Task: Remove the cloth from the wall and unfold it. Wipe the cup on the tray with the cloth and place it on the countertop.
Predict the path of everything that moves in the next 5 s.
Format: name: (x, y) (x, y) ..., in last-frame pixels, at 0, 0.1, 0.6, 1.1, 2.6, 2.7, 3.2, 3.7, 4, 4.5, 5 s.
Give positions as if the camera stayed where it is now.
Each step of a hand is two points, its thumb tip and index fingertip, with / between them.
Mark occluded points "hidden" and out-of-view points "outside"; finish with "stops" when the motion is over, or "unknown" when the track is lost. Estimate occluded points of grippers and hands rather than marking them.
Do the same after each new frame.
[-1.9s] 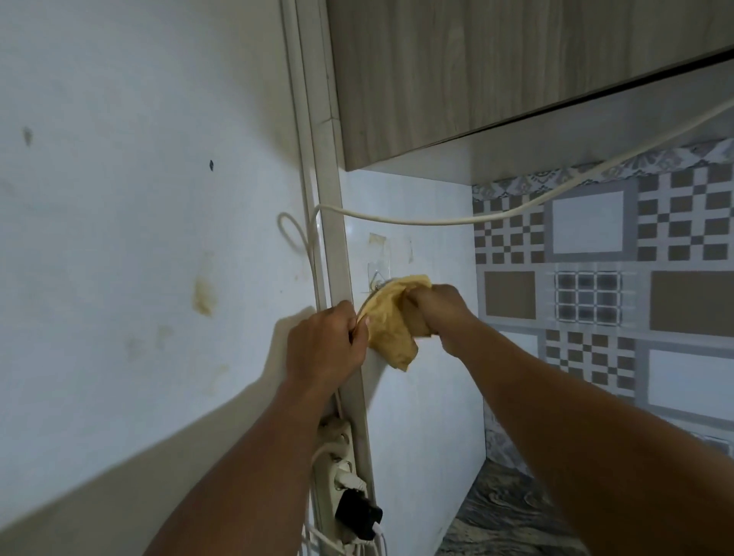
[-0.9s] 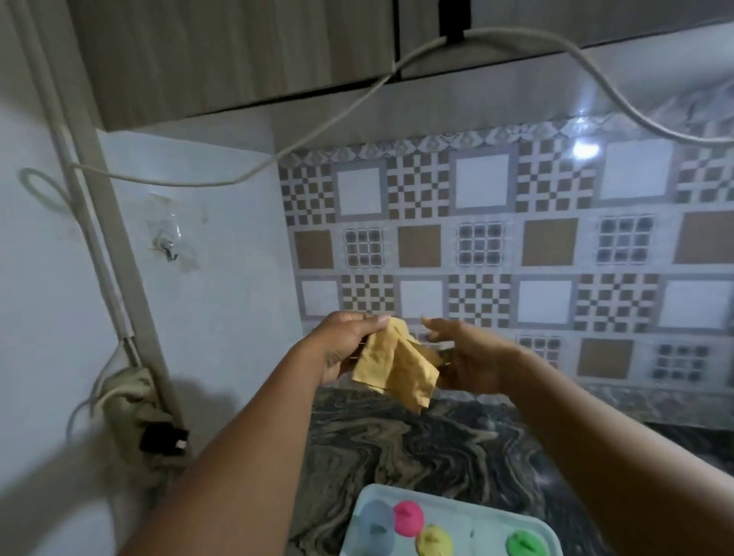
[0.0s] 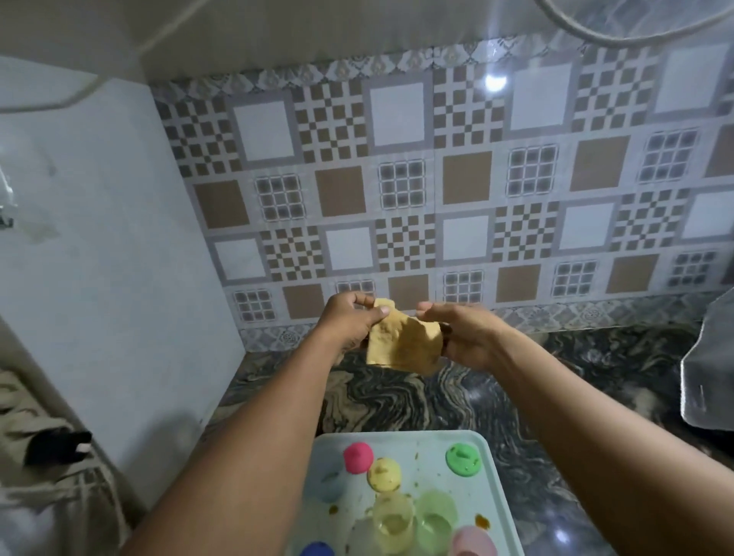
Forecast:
yellow cloth: (404, 340) (396, 347) (381, 371) (441, 434) (412, 452) (413, 448) (423, 437) (414, 432) (422, 431) (430, 402) (431, 337)
yellow plastic cup: (393, 522) (393, 522) (393, 522) (393, 522) (397, 428) (402, 422) (409, 410) (403, 404) (407, 401) (417, 366) (415, 352)
left hand: (389, 310)/(378, 305) (381, 318)/(370, 307) (363, 357)/(358, 357) (403, 472)/(389, 467) (391, 402)/(397, 407) (407, 396)/(403, 408) (413, 385)/(416, 392) (413, 378)/(417, 384) (408, 374)/(412, 383) (406, 359)/(412, 352) (416, 365)/(407, 340)
right hand: (419, 319)/(413, 313) (409, 332)/(403, 332) (387, 347)/(386, 354) (444, 417)/(434, 420) (418, 404)/(397, 416) (424, 396)/(407, 405) (431, 383)/(413, 390) (427, 382)/(407, 385) (427, 383)/(407, 388) (446, 381)/(420, 377) (443, 341)/(420, 340)

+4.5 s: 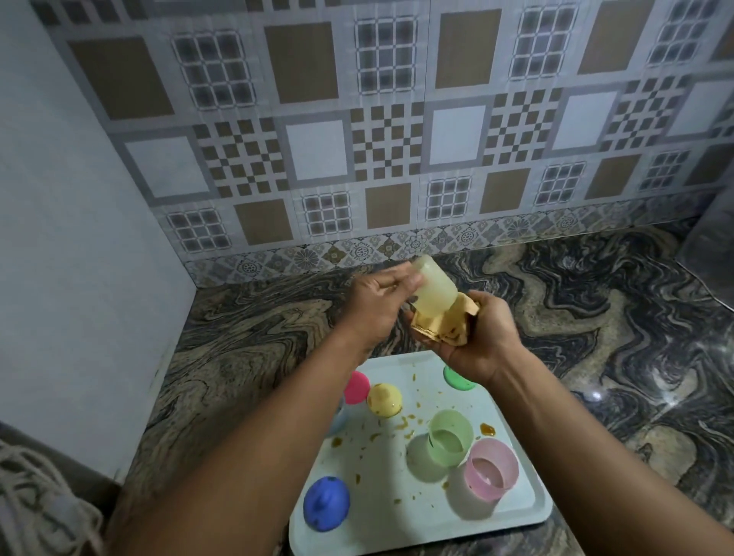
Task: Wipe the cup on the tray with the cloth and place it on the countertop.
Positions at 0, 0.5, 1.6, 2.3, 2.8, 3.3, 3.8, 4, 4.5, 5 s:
yellow cloth: (447, 323) (446, 251) (434, 235) (420, 236) (397, 269) (400, 314) (411, 318) (415, 333) (416, 354) (408, 346)
yellow plastic cup: (434, 285) (434, 265) (432, 249) (420, 250) (393, 271) (319, 328) (336, 327) (324, 323) stops
yellow lid: (384, 400) (384, 400) (384, 400) (384, 400) (384, 400) (384, 400) (384, 400) (384, 400) (389, 401) (373, 346)
left hand: (421, 278)/(425, 270) (430, 284)/(414, 256) (434, 262)/(412, 242) (424, 273)/(399, 235) (385, 302)/(386, 258) (322, 347)/(304, 313) (338, 343)/(330, 314) (389, 378)/(382, 363) (384, 394)/(376, 394) (369, 336)/(363, 343)
right hand: (462, 299)/(428, 297) (459, 254)/(429, 255) (445, 231)/(422, 242) (432, 233)/(413, 243) (398, 249)/(386, 263) (397, 303)/(392, 310) (407, 306)/(408, 308) (409, 325)/(409, 329) (413, 346)/(410, 359) (405, 365)/(384, 366)

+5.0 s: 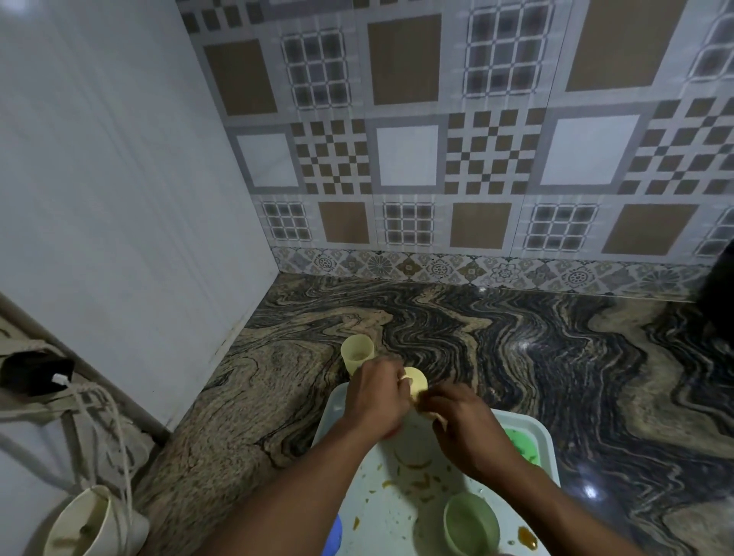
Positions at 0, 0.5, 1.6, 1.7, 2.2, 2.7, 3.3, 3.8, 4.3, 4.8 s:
yellow cloth: (450, 399) (442, 387) (441, 384) (443, 381) (441, 347) (445, 350) (442, 320) (431, 314) (428, 320) (423, 332)
yellow lid: (413, 384) (427, 369) (422, 380) (424, 379) (428, 352) (429, 358) (429, 326) (418, 313) (414, 303) (410, 315)
left hand: (409, 372)/(402, 378) (427, 364)/(418, 368) (427, 362)/(422, 362) (428, 345)/(420, 363) (405, 286)/(412, 332) (418, 289)/(420, 336) (416, 262)/(422, 306) (384, 268)/(401, 297) (369, 274)/(396, 297) (365, 286)/(396, 313)
right hand: (439, 420)/(417, 413) (451, 359)/(429, 368) (446, 366)/(434, 361) (443, 360)/(432, 359) (440, 322)/(431, 326) (444, 335)/(436, 337) (447, 305)/(437, 307) (442, 303)/(430, 304) (439, 310)/(432, 306) (437, 320)/(430, 317)

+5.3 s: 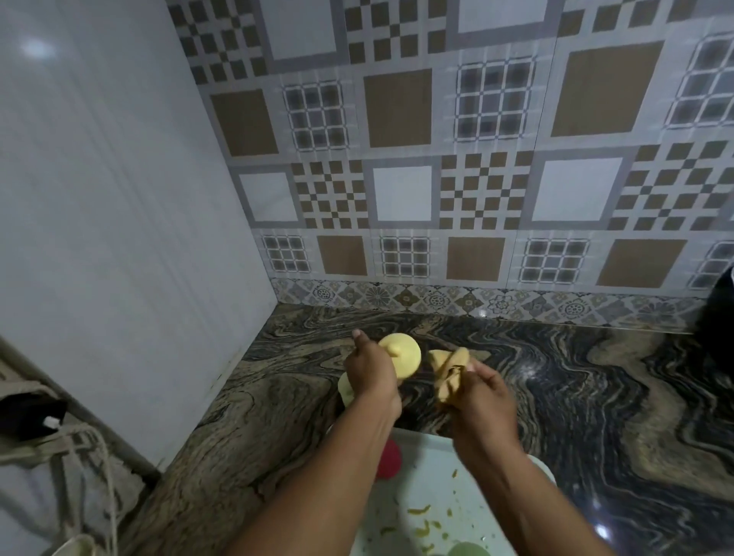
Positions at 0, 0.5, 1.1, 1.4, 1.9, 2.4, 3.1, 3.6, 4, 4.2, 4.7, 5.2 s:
yellow cloth: (450, 374) (428, 365) (409, 376) (409, 386) (407, 393) (406, 418) (414, 446) (416, 439) (424, 427) (418, 438) (424, 435) (421, 432)
yellow plastic cup: (345, 390) (345, 390) (345, 390) (345, 390) (345, 390) (355, 402) (350, 409) hidden hidden hidden hidden hidden
yellow lid: (399, 355) (395, 363) (355, 374) (356, 379) (355, 383) (356, 384) (346, 386) stops
translucent blue cup: (347, 483) (347, 483) (347, 483) (347, 483) (347, 483) (347, 483) (355, 474) (400, 413) (408, 403) (409, 402) (417, 395) (411, 394)
left hand: (358, 328)/(382, 347) (363, 324)/(384, 354) (360, 369)/(354, 361) (362, 378)/(354, 370) (361, 380)/(354, 373) (359, 389)/(351, 365) (341, 451)/(343, 456) (393, 383)/(399, 396) (412, 381)/(411, 390) (404, 377)/(410, 381) (409, 371)/(417, 372) (408, 378)/(414, 376)
right hand: (462, 370)/(454, 362) (415, 350)/(409, 355) (410, 360)/(408, 374) (408, 369)/(407, 378) (407, 375)/(407, 388) (410, 400)/(406, 409) (418, 428)/(406, 425) (426, 378)/(394, 394) (429, 377)/(402, 386) (425, 381)/(391, 394) (440, 364)/(409, 382) (435, 367)/(404, 385)

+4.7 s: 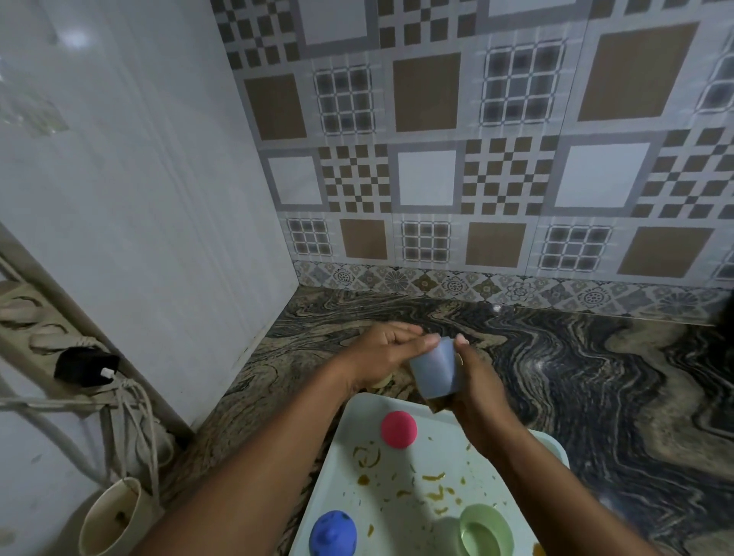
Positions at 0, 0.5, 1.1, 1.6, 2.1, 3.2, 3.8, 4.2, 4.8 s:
yellow cloth: (443, 401) (440, 399) (441, 403) (462, 354) (445, 353) (458, 327) (463, 335) (453, 363) (445, 362)
translucent blue cup: (436, 368) (430, 367) (434, 369) (415, 329) (420, 361) (427, 348) (431, 358) (425, 360) (394, 347)
left hand: (431, 340)/(438, 343) (429, 348)/(435, 346) (423, 344)/(431, 344) (407, 318)/(414, 318) (429, 375)/(424, 338) (433, 370)/(420, 312) (430, 381)/(430, 316) (421, 381)/(429, 336) (387, 340)/(397, 343)
right hand: (460, 336)/(430, 353) (455, 339)/(425, 355) (453, 352)/(428, 365) (481, 339)/(450, 333) (443, 336)/(427, 331) (456, 321)/(441, 316) (460, 329)/(441, 326) (459, 345)/(440, 347) (462, 328)/(438, 340)

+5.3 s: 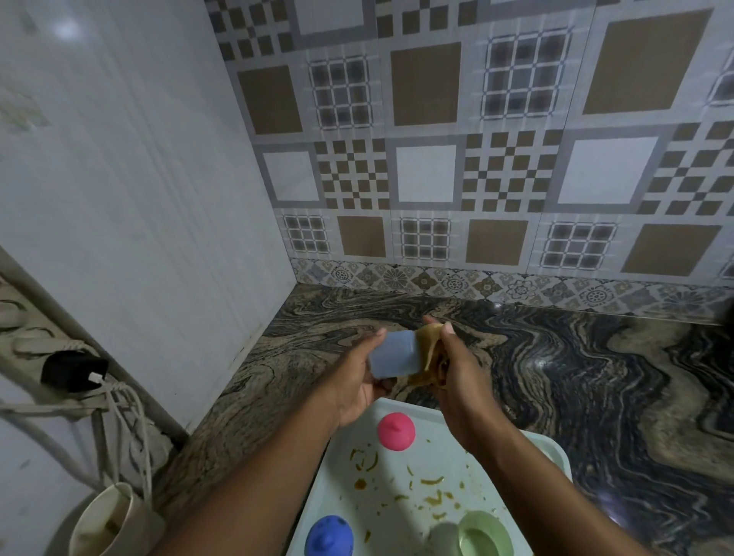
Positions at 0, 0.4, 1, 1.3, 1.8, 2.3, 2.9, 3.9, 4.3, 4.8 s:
yellow cloth: (430, 353) (431, 342) (451, 371) (474, 380) (473, 393) (427, 425) (381, 483) (395, 417) (399, 369) (411, 395)
translucent blue cup: (396, 354) (413, 357) (412, 359) (427, 365) (432, 384) (423, 383) (423, 383) (423, 383) hidden hidden
dark blue lid: (329, 538) (329, 538) (329, 538) (329, 538) (329, 538) (329, 538) (331, 550) (368, 367) (386, 343) (384, 388)
left hand: (390, 333)/(402, 347) (421, 349)/(416, 327) (421, 370)/(410, 333) (431, 381)/(427, 330) (434, 398)/(436, 351) (372, 454)/(363, 430) (332, 547)/(320, 530) (364, 362)/(354, 372) (385, 351)/(375, 362) (411, 316)/(405, 345)
right hand: (446, 325)/(421, 318) (436, 325)/(419, 325) (460, 346)/(446, 350) (475, 339)/(463, 363) (470, 387)/(461, 392) (421, 405)/(412, 421) (380, 448)/(365, 481) (407, 418)/(393, 398) (407, 352)/(400, 341) (395, 363)/(399, 364)

